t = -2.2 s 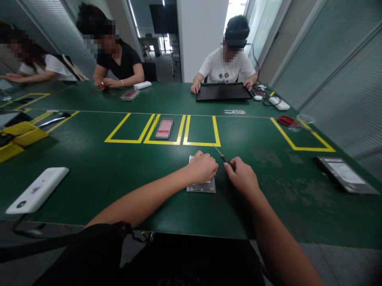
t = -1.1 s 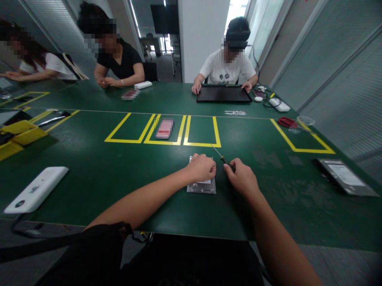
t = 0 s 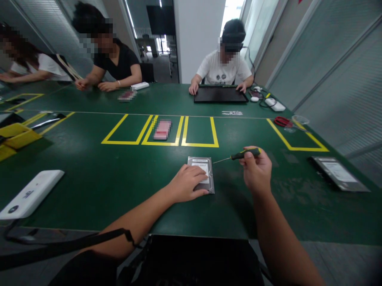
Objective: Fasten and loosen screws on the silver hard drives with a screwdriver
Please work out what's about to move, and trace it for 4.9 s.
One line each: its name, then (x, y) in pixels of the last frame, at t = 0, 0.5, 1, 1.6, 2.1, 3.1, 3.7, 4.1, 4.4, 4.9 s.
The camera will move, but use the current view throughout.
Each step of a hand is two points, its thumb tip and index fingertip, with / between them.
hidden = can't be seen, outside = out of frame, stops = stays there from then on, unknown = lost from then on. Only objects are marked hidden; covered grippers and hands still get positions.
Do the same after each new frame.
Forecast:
black and yellow screwdriver: (238, 156) (227, 154) (225, 158) (224, 160) (222, 161) stops
right hand: (246, 152)/(245, 149) (225, 150)/(226, 147) (225, 155)/(224, 151) (223, 157)/(224, 153) (219, 160)/(220, 151) (224, 158)/(226, 153) (222, 158)/(225, 154) (220, 158)/(219, 151) (221, 158)/(223, 149) (221, 158)/(223, 153)

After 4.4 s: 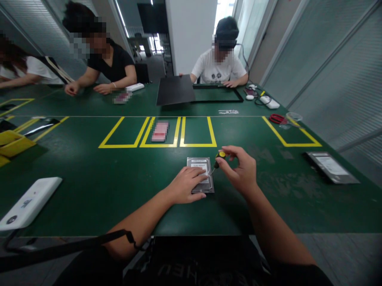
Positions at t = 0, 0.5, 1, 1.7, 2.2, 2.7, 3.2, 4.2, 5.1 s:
right hand: (219, 158)/(221, 150) (220, 158)/(221, 154) (218, 159)/(218, 153) (217, 157)/(218, 153) (222, 156)/(220, 152) (219, 155)/(220, 152) (217, 156)/(224, 157) (219, 155)/(214, 149) (223, 152)/(217, 152)

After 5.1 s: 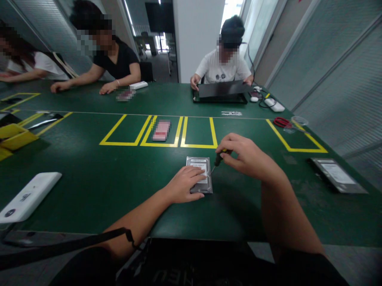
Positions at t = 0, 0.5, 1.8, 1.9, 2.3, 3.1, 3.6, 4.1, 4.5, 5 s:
right hand: (225, 155)/(218, 155) (226, 155)/(215, 153) (218, 158)/(215, 156) (220, 157)/(214, 157) (217, 156)/(215, 156) (223, 154)/(219, 149) (220, 155)/(219, 151) (223, 155)/(217, 152) (222, 155)/(220, 152) (219, 154)/(223, 151)

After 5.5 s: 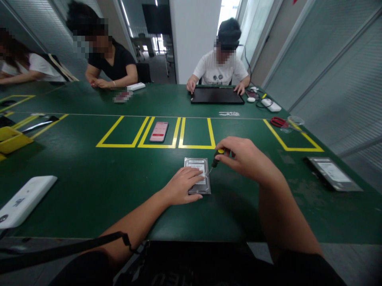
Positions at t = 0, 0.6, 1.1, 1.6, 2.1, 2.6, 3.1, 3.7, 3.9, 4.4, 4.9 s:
black and yellow screwdriver: (215, 162) (214, 164) (214, 164) (215, 163) (221, 160) (236, 155) (231, 159) (223, 160) (220, 162) stops
right hand: (218, 157)/(218, 153) (219, 158)/(216, 155) (218, 160)/(215, 155) (216, 164)/(211, 155) (223, 161)/(220, 154) (239, 158)/(236, 150) (238, 169)/(230, 161) (227, 174)/(223, 163) (230, 176)/(227, 165) (280, 167)/(278, 162) (293, 166)/(289, 159)

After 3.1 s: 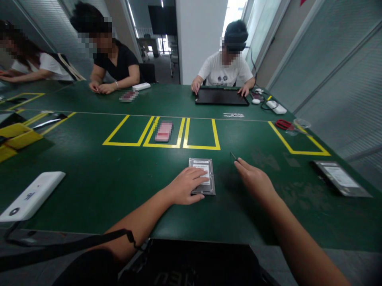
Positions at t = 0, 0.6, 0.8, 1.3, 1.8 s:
black and yellow screwdriver: (236, 160) (228, 161) (226, 163) stops
right hand: (243, 171)/(235, 163) (231, 175)/(228, 164) (235, 177)/(232, 166) (285, 170)/(283, 164) (299, 169)/(294, 162)

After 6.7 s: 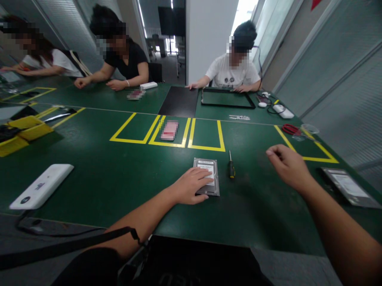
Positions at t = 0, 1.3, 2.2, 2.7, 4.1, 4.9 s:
left hand: (207, 198)/(215, 181) (207, 177)/(209, 175) (205, 178)/(206, 177) (205, 179)/(206, 178) (199, 171)/(200, 172) (194, 180)/(192, 180)
right hand: (268, 152)/(268, 156) (208, 174)/(209, 179) (207, 176)/(207, 180) (207, 176)/(208, 180) (202, 187)/(201, 178) (203, 194)/(200, 179)

